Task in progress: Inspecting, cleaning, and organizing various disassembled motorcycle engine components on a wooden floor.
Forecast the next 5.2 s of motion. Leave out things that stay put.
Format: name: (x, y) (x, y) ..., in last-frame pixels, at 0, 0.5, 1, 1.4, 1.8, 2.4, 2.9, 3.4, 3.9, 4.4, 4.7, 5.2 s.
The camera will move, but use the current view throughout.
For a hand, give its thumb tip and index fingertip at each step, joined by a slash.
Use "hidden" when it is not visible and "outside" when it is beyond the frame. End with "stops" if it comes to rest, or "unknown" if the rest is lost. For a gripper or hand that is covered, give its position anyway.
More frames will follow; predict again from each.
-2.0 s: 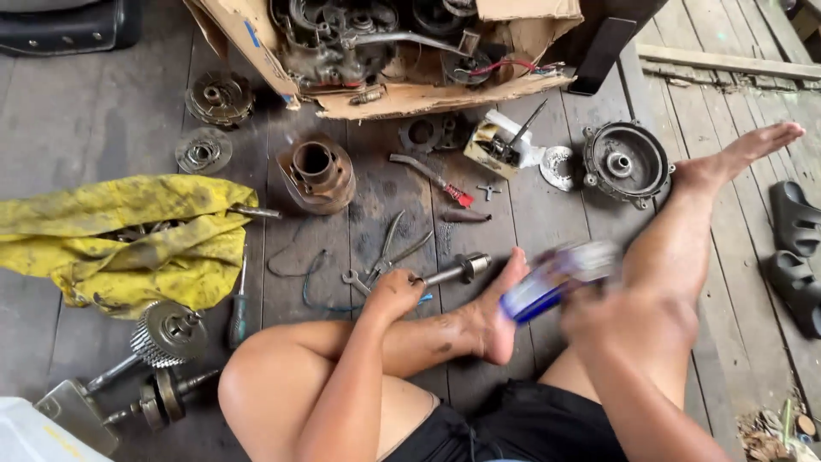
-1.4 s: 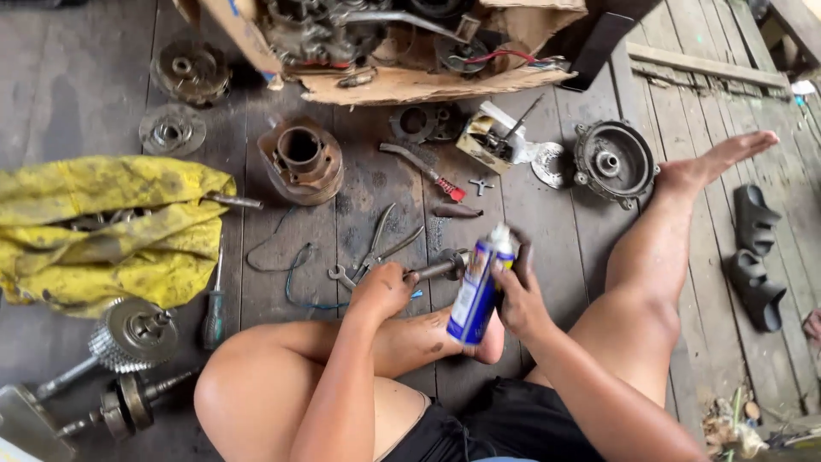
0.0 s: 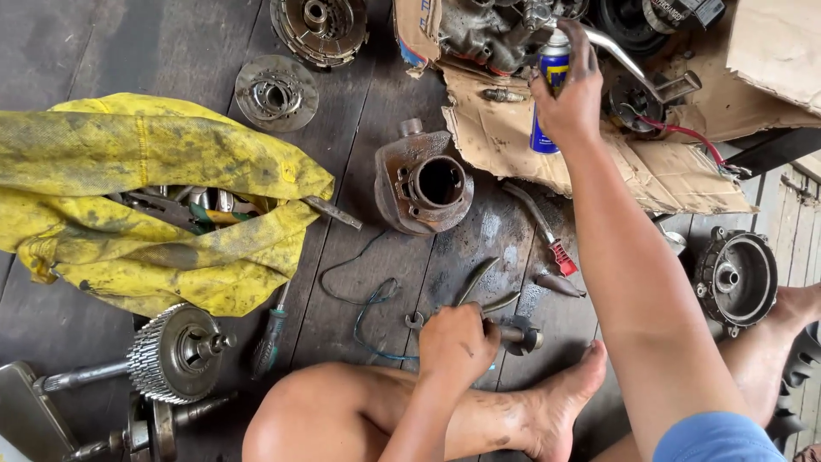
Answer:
blue spray lubricant can: (550, 90) (545, 85) (559, 66) (563, 76) (707, 124) (597, 266) (579, 293) (644, 314) (635, 311) (723, 307) (615, 131) (474, 53)
steel shaft with slotted cylindrical head: (505, 334) (512, 334) (511, 338) (511, 338) (505, 341) (514, 347) (517, 353) (511, 355) (510, 357) (512, 350) (517, 354) (513, 341)
left hand: (490, 328)/(470, 333) (493, 334)/(476, 340) (491, 335)/(476, 340) (493, 336)/(477, 342) (492, 339)/(474, 346) (490, 339)/(477, 345) (488, 339)/(481, 350) (491, 342)/(480, 344) (488, 343)/(474, 346) (490, 342)/(474, 347) (496, 347)/(476, 345) (498, 340)/(477, 341)
right hand: (540, 82)/(568, 16) (532, 74)/(546, 14) (540, 47)/outside (545, 57)/(563, 2) (730, 98)/(803, 100) (648, 254)/(688, 240) (606, 283)/(638, 258) (658, 312)/(736, 316) (623, 311)/(682, 306) (703, 327)/(788, 306) (600, 149)/(712, 58) (446, 31)/outside

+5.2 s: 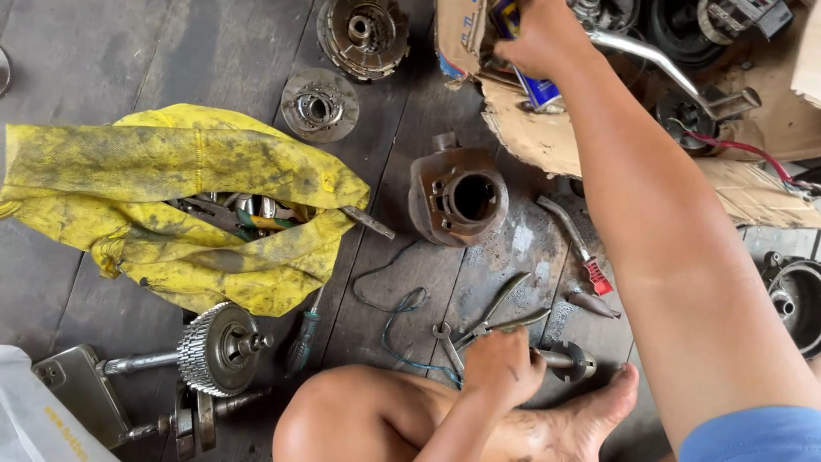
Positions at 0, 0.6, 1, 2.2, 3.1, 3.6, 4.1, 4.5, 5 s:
blue spray lubricant can: (529, 71) (525, 60) (512, 47) (531, 62) (631, 317) (708, 415) (734, 406) (716, 396) (689, 375)
steel shaft with slotted cylindrical head: (552, 358) (550, 358) (550, 358) (551, 357) (557, 365) (558, 380) (557, 385) stops
left hand: (536, 356)/(514, 354) (535, 359)/(514, 354) (534, 357)/(515, 355) (536, 359)/(519, 358) (537, 363)/(516, 357) (534, 371)/(516, 373) (534, 379)/(516, 376) (540, 388)/(523, 372) (538, 387)/(522, 374)
right hand: (502, 49)/(519, 16) (508, 38)/outside (503, 30)/outside (510, 16)/outside (683, 310)/(712, 281) (682, 381)/(760, 366) (699, 374)/(759, 394) (676, 367)/(745, 378) (661, 358)/(725, 374)

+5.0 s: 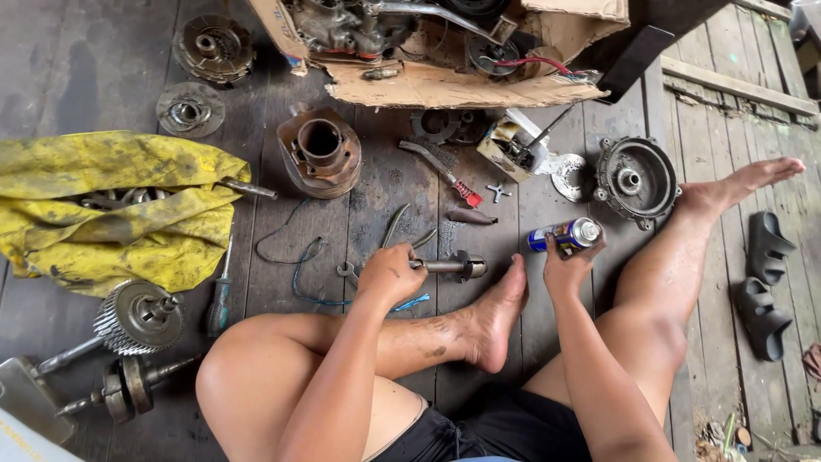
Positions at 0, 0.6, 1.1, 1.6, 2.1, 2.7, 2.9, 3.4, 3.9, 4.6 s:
steel shaft with slotted cylindrical head: (439, 266) (438, 263) (440, 267) (439, 263) (451, 254) (443, 251) (444, 251) (449, 254) (456, 254) (459, 251)
folded dark sandpaper strip: (471, 217) (471, 217) (471, 217) (474, 217) (449, 282) (444, 290) (442, 285) (453, 276) (455, 286) (458, 286)
left hand: (421, 269)/(413, 267) (420, 272)/(412, 270) (420, 279)/(406, 281) (423, 275)/(413, 269) (424, 264)/(412, 283) (416, 256)/(418, 272) (418, 254)/(420, 265) (434, 244)/(428, 282) (438, 251)/(438, 276) (440, 261)/(436, 262)
right hand: (553, 239)/(600, 230) (553, 236)/(606, 221) (489, 249)/(493, 231) (477, 225)/(481, 217) (449, 291)/(446, 263) (440, 296)/(432, 273) (440, 292)/(432, 272) (441, 281)/(452, 275) (445, 280)/(457, 280) (449, 282)/(454, 280)

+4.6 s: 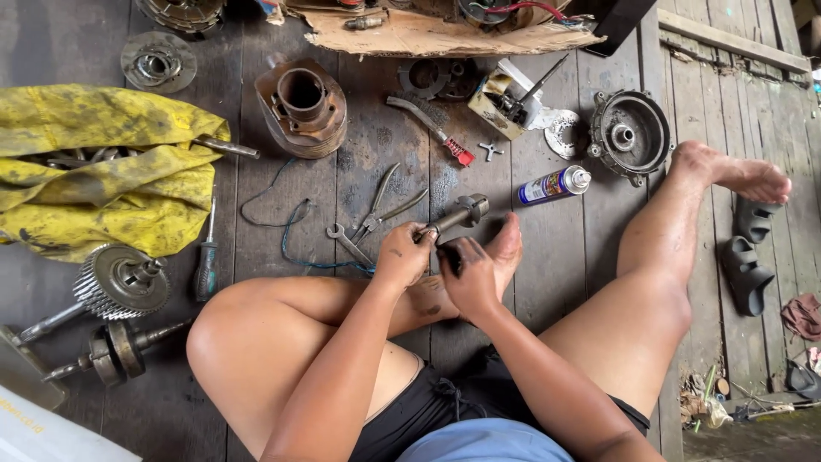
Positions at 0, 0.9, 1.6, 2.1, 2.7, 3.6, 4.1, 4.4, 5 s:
steel shaft with slotted cylindrical head: (450, 221) (447, 227) (461, 239) (461, 243) (464, 244) (463, 251) (464, 253) (465, 249) (468, 245)
folded dark sandpaper strip: (450, 257) (467, 249) (477, 244) (481, 256) (479, 278) (479, 280) (480, 259) (495, 242) (490, 249)
left hand: (431, 232)/(427, 233) (444, 241)/(443, 225) (455, 259)/(461, 242) (459, 262)/(464, 246) (454, 260)/(464, 245) (464, 263)/(462, 248) (464, 267)/(465, 250) (467, 263)/(468, 243) (464, 259)/(472, 241)
right hand: (441, 253)/(445, 251) (460, 249)/(462, 238) (465, 242)/(463, 235) (472, 246)/(469, 240) (474, 260)/(476, 249) (474, 254)/(474, 251) (469, 241)/(476, 237) (489, 227)/(489, 224) (478, 245)/(480, 241)

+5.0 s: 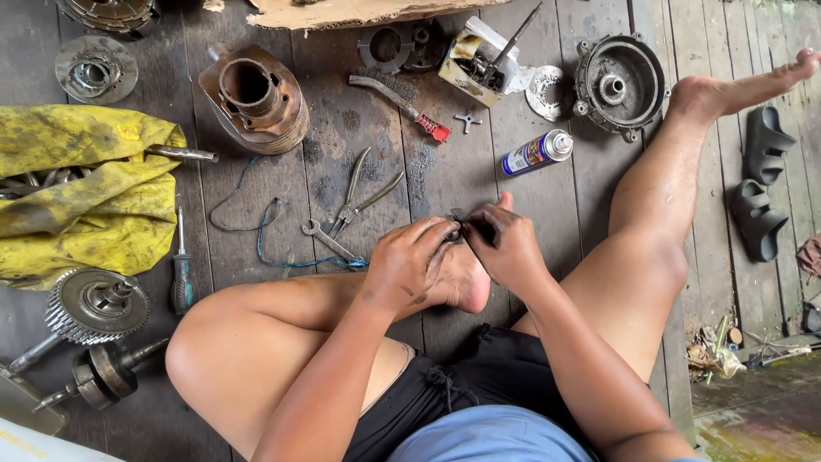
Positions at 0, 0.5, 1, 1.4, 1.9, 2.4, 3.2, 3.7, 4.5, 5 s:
steel shaft with slotted cylindrical head: (453, 228) (450, 228) (451, 234) (455, 238) (431, 230) (428, 228) (419, 225) (424, 225) (419, 224) (412, 221)
folded dark sandpaper strip: (477, 231) (489, 230) (477, 249) (479, 249) (469, 246) (450, 246) (444, 250) (444, 251) (425, 266) (434, 240)
left hand: (449, 244)/(456, 224) (444, 236)/(452, 210) (457, 242)/(461, 225) (457, 244)/(461, 229) (432, 233)/(441, 218) (435, 232)/(438, 216) (427, 227)/(427, 200) (419, 225)/(433, 199) (427, 225)/(424, 203) (414, 224)/(421, 204)
right hand: (466, 226)/(469, 221) (485, 208)/(484, 205) (464, 229)/(472, 224) (464, 230)/(477, 220) (462, 228)/(464, 221) (443, 220)/(446, 211) (439, 227)/(439, 222) (428, 225)/(431, 227) (414, 235)/(416, 231) (415, 212)/(417, 215)

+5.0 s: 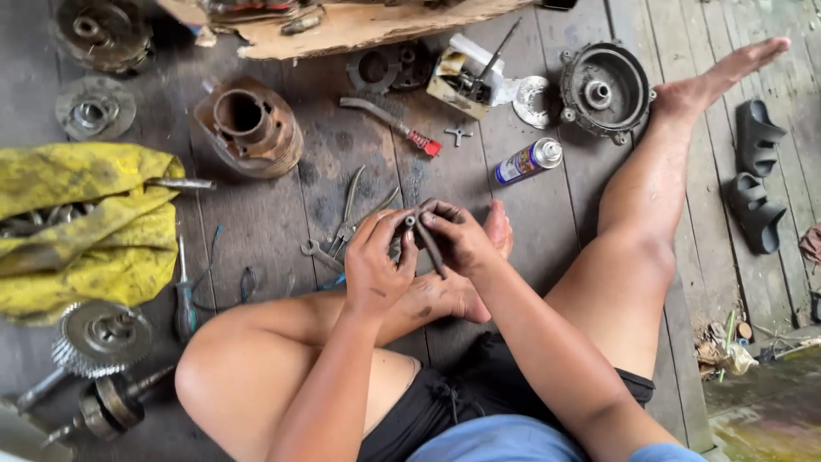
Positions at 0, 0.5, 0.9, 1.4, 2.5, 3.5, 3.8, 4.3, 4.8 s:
steel shaft with slotted cylindrical head: (407, 228) (405, 229) (404, 227) (394, 234) (370, 240) (469, 234) (437, 278) (428, 287) (434, 283)
folded dark sandpaper strip: (430, 246) (423, 250) (426, 253) (418, 259) (427, 234) (560, 195) (550, 305) (518, 368) (498, 331)
left hand: (408, 232)/(415, 212) (407, 234)/(414, 214) (407, 232)/(413, 212) (402, 222)/(396, 213) (368, 210)/(377, 233) (437, 279)/(432, 254) (459, 287)/(445, 283) (433, 292)/(425, 266) (425, 265)/(423, 263)
right hand: (410, 220)/(412, 223) (404, 220)/(405, 224) (418, 226)/(417, 230) (414, 245)/(413, 228) (423, 237)/(423, 222) (524, 197)/(533, 188) (504, 284)/(503, 275) (513, 361)/(495, 327) (479, 351)/(475, 336)

